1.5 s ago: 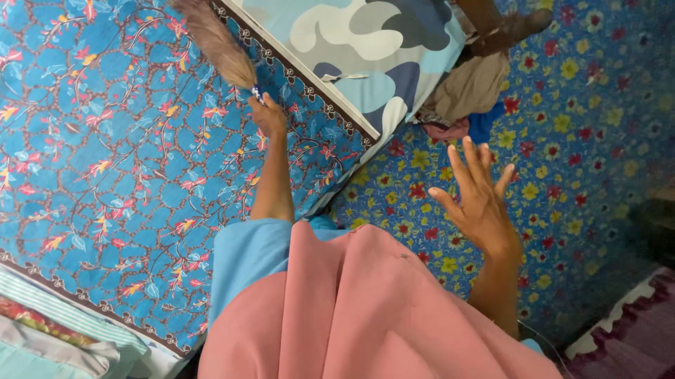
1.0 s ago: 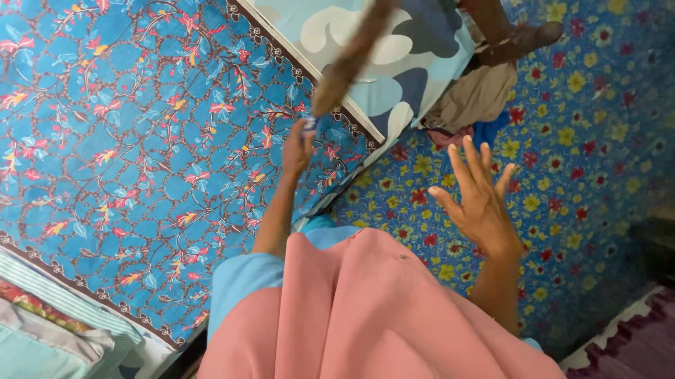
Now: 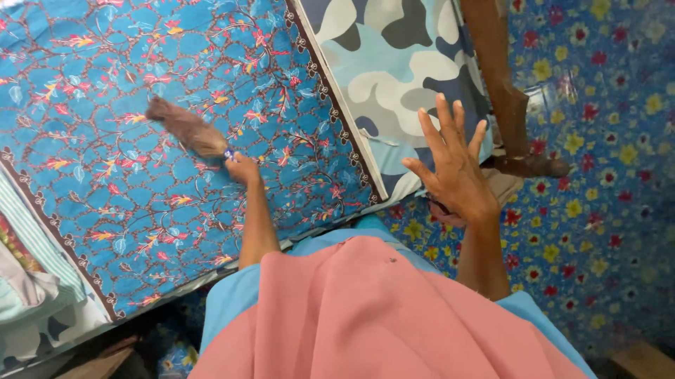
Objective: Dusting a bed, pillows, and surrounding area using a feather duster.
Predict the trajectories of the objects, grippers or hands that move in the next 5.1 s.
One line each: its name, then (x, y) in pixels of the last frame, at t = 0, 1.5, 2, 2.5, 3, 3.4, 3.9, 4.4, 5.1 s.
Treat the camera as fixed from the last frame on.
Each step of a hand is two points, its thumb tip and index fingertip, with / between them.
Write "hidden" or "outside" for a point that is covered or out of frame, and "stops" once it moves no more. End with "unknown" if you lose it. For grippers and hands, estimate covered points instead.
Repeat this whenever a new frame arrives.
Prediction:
brown feather duster: (195, 133) (168, 199) (263, 167) (168, 233) (130, 323) (278, 216) (153, 327) (178, 268) (162, 239)
left hand: (232, 148)/(231, 154) (214, 193)/(213, 194) (264, 222)/(259, 215) (218, 256)/(213, 254) (176, 325)/(179, 323) (270, 259)/(262, 254) (196, 315)/(199, 315) (202, 302)/(204, 299) (179, 271)/(181, 271)
right hand: (404, 163)/(422, 112) (392, 188)/(401, 141) (324, 226)/(317, 178) (282, 250)/(268, 209) (255, 269)/(236, 228) (266, 288)/(246, 248) (272, 293)/(251, 254) (227, 298)/(214, 256) (176, 315)/(165, 272)

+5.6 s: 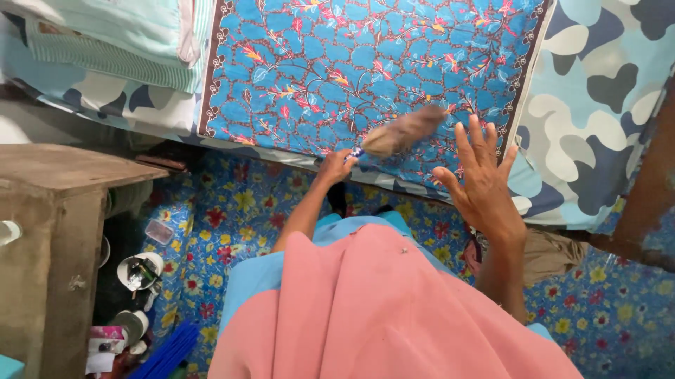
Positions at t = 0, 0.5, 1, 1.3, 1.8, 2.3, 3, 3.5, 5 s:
brown feather duster: (394, 135) (272, 73) (279, 38) (326, 21) outside outside (275, 24) (366, 149) (371, 98)
left hand: (352, 153)/(348, 147) (297, 114)/(293, 114) (283, 86)/(282, 89) (316, 83)/(310, 78) (248, 24)/(245, 30) (287, 13)/(284, 13) (262, 67)/(259, 69) (324, 169)/(321, 162) (264, 95)/(222, 22)
right hand: (435, 173)/(459, 127) (455, 165)/(480, 124) (460, 138)/(486, 97) (418, 110)/(441, 66) (383, 83)/(411, 45) (369, 67)/(399, 31) (379, 83)/(412, 38) (396, 179)/(420, 140) (354, 146)/(360, 146)

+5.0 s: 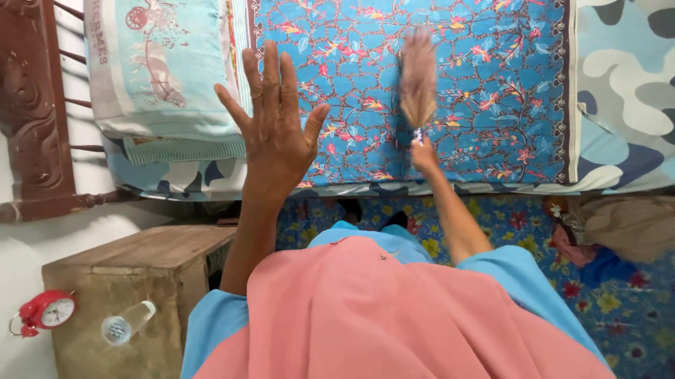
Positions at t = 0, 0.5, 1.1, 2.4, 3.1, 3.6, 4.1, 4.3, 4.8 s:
brown feather duster: (418, 88) (407, 93) (372, 76) (358, 13) (364, 51) (366, 99) (343, 202) (412, 130) (374, 195)
left hand: (329, 107)/(285, 55) (296, 73)/(240, 12) (330, 33)/outside (280, 40)/(227, 2) (239, 77)/(188, 44) (232, 82)/(182, 45) (297, 105)/(253, 65) (330, 115)/(283, 75) (349, 144)/(300, 111)
right hand: (412, 140)/(417, 139) (407, 144)/(414, 141) (395, 124)/(400, 118) (374, 67)/(379, 60) (373, 106)/(380, 97) (389, 151)/(395, 142) (385, 210)/(384, 198) (429, 182)/(435, 172) (416, 225)/(412, 210)

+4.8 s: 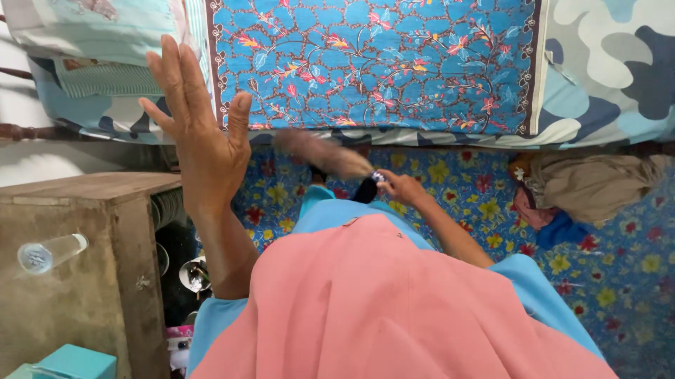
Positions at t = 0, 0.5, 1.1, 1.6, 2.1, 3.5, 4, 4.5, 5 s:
brown feather duster: (334, 158) (312, 176) (272, 148) (271, 79) (418, 108) (454, 34) (420, 7) outside (566, 95)
left hand: (248, 94)/(184, 53) (197, 101)/(124, 64) (92, 58)/(11, 16) (80, 7)/outside outside outside outside outside outside
right hand: (375, 190)/(374, 174) (360, 181)/(358, 167) (317, 161)/(316, 144) (310, 121)/(314, 106) (408, 153)/(416, 146) (456, 90)/(461, 86) (448, 57)/(454, 43) (498, 49)/(506, 48) (513, 115)/(515, 122)

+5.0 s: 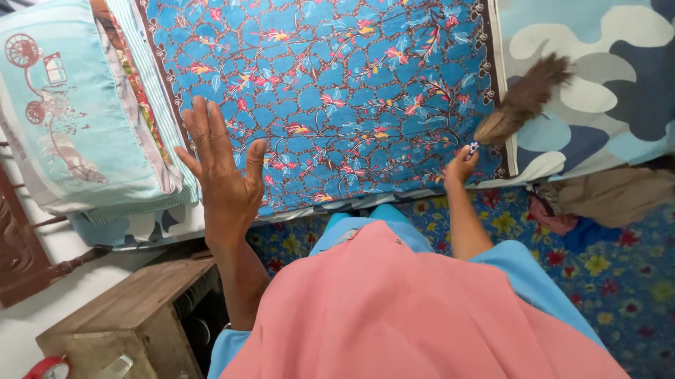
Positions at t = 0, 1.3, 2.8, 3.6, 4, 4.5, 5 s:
brown feather duster: (515, 108) (536, 211) (599, 194) (545, 128) (526, 151) (376, 160) (398, 134)
left hand: (262, 141)/(207, 102) (392, 159)/(364, 100) (502, 168)/(501, 102) (458, 157)/(443, 96) (423, 156)/(398, 99) (385, 168)/(351, 113) (296, 180)/(250, 140)
right hand: (470, 143)/(478, 145) (494, 228)/(495, 228) (528, 217)/(535, 218) (509, 194)/(520, 186) (504, 199)/(512, 192) (404, 195)/(406, 182) (402, 181)/(407, 171)

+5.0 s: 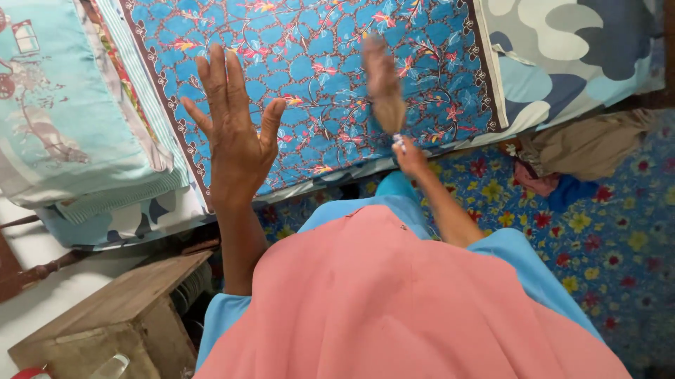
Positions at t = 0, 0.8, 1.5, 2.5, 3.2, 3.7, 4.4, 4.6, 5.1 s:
brown feather duster: (386, 95) (327, 153) (310, 198) (267, 100) (209, 101) (219, 141) (314, 41) outside outside
left hand: (284, 102)/(231, 53) (228, 163)/(171, 134) (184, 206)/(130, 187) (63, 223)/(4, 207) (30, 240)/outside (55, 201)/(4, 185) (162, 98)/(103, 67) (176, 84)/(118, 54) (174, 75)/(124, 51)
right hand: (392, 144)/(397, 134) (365, 189)/(366, 176) (352, 210)/(351, 196) (285, 154)/(293, 137) (238, 144)/(243, 129) (268, 166)/(268, 151) (348, 95)/(353, 79) (373, 46)/(381, 38) (338, 36)/(344, 18)

